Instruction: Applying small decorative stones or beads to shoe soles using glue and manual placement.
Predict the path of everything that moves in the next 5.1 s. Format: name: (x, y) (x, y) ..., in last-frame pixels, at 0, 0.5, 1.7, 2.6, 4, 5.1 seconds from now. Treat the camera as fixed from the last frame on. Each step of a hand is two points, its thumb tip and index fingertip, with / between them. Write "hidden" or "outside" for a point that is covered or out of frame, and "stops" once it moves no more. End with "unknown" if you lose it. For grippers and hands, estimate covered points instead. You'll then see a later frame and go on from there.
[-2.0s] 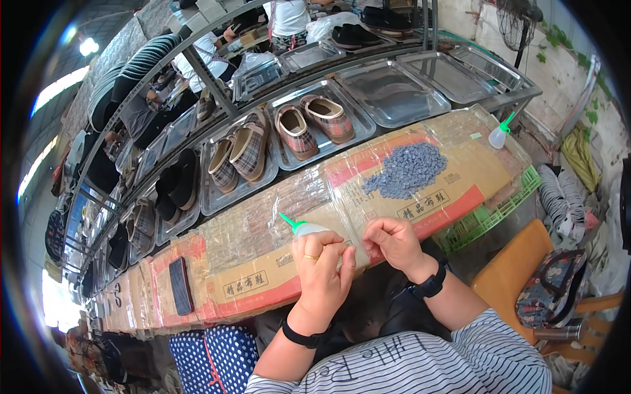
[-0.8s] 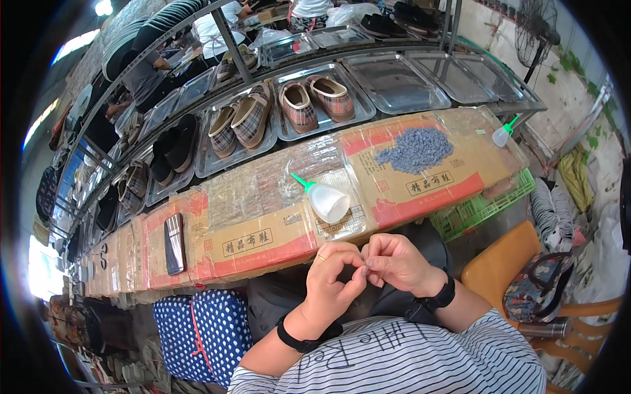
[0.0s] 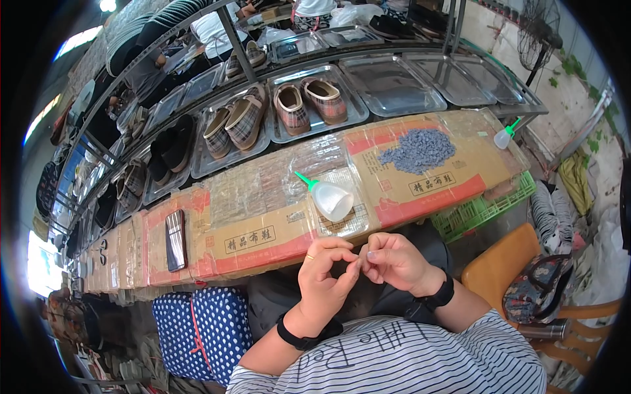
left hand: (358, 262)/(352, 261) (361, 263)/(347, 256) stops

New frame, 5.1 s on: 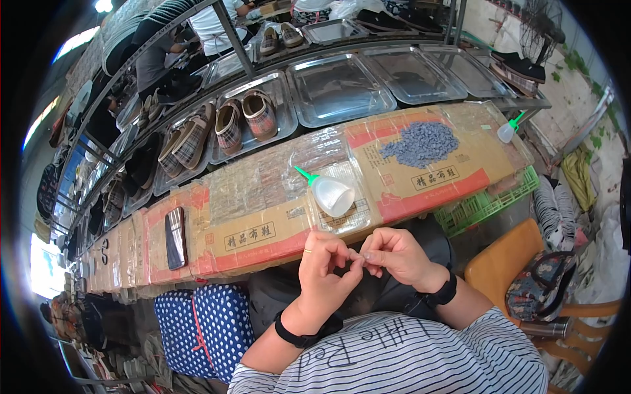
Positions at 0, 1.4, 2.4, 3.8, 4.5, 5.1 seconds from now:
left hand: (355, 260)/(344, 254) (360, 263)/(343, 255) (361, 257)/(361, 254) (355, 260)/(353, 259) (355, 262)/(359, 261) (356, 263)/(355, 264)

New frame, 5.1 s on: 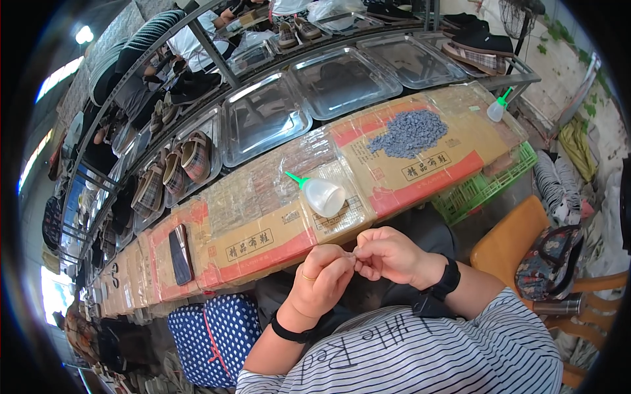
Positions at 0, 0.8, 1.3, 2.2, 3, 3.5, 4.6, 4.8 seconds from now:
left hand: (353, 260)/(350, 261) (352, 261)/(350, 258) (351, 261)/(349, 262) (355, 268)/(354, 269) (334, 268)/(330, 264) (352, 271)/(335, 248) (352, 278)/(348, 250) (351, 280)/(345, 254)
right hand: (357, 249)/(367, 255) (356, 250)/(366, 258) (361, 251)/(371, 257) (358, 258)/(365, 264) (361, 259)/(366, 265) (361, 262)/(363, 264) (359, 276)/(362, 274) (359, 277)/(362, 276)

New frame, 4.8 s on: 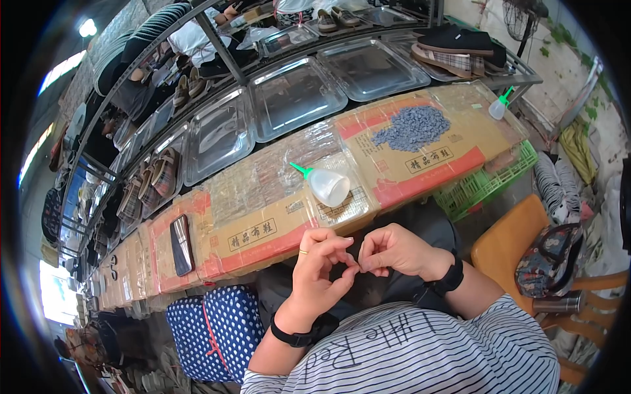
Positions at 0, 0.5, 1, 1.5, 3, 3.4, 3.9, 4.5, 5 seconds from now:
translucent glue bottle with green nozzle: (326, 185) (326, 185) (326, 185) (326, 185) (326, 185) (322, 183) (322, 185) (337, 192) (323, 228)
pair of black slip-on shoes with brown and blue soles: (456, 40) (456, 40) (456, 40) (435, 31) (163, 239) (219, 228) (230, 215) (200, 252) (215, 265)
left hand: (355, 269)/(350, 241) (309, 244)/(297, 228) (238, 213)/(243, 208) (262, 223)/(266, 222) (216, 261)/(216, 253) (217, 247)/(225, 252) (245, 201)/(238, 224) (224, 270)/(229, 262) (240, 279)/(243, 273)
right hand: (363, 266)/(365, 264) (375, 216)/(374, 222) (386, 154)/(387, 151) (441, 32)/(451, 22) (245, 202)/(237, 195) (315, 184)/(311, 164) (321, 206)/(323, 169) (335, 211)/(339, 170) (318, 255)/(317, 203)

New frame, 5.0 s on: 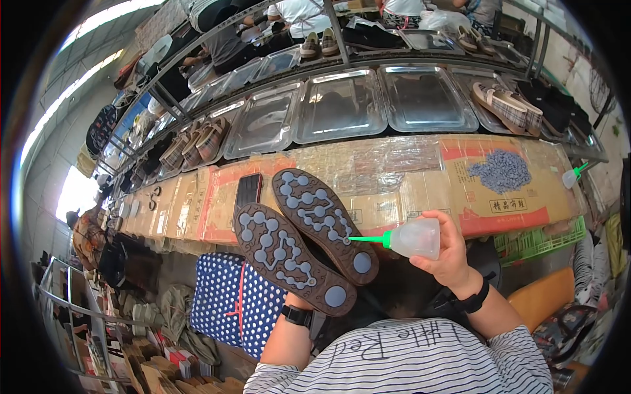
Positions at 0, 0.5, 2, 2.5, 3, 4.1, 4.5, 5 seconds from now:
translucent glue bottle with green nozzle: (412, 238) (411, 240) (363, 273) (423, 192) stops
left hand: (309, 262)/(313, 256) (314, 260)/(316, 255) (316, 245)/(314, 238) (317, 264)/(317, 257) (314, 277)/(315, 268) (325, 278)/(326, 268) (327, 281)/(329, 271) (327, 284)/(330, 275)
right hand: (410, 263)/(425, 213) (408, 259)/(423, 215) (370, 295)/(371, 246) (425, 212)/(439, 180) (468, 181)/(469, 178) (348, 239)/(347, 234) (348, 239)/(353, 235) (347, 238)/(355, 234)

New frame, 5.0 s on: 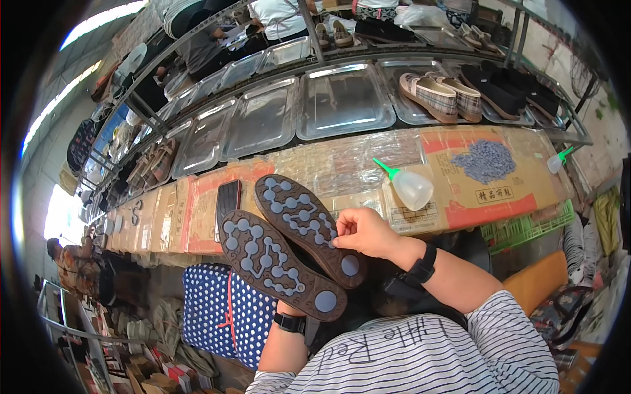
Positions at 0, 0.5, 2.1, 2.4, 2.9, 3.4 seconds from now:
pair of black slip-on shoes with brown and blue soles: (296, 248) (291, 249) hidden (297, 245) (289, 250) (290, 237)
right hand: (333, 241)/(341, 236) (457, 177)/(457, 175) (310, 287)/(306, 281) (318, 286)/(309, 282) (325, 298)/(307, 290) (465, 200)/(458, 193)

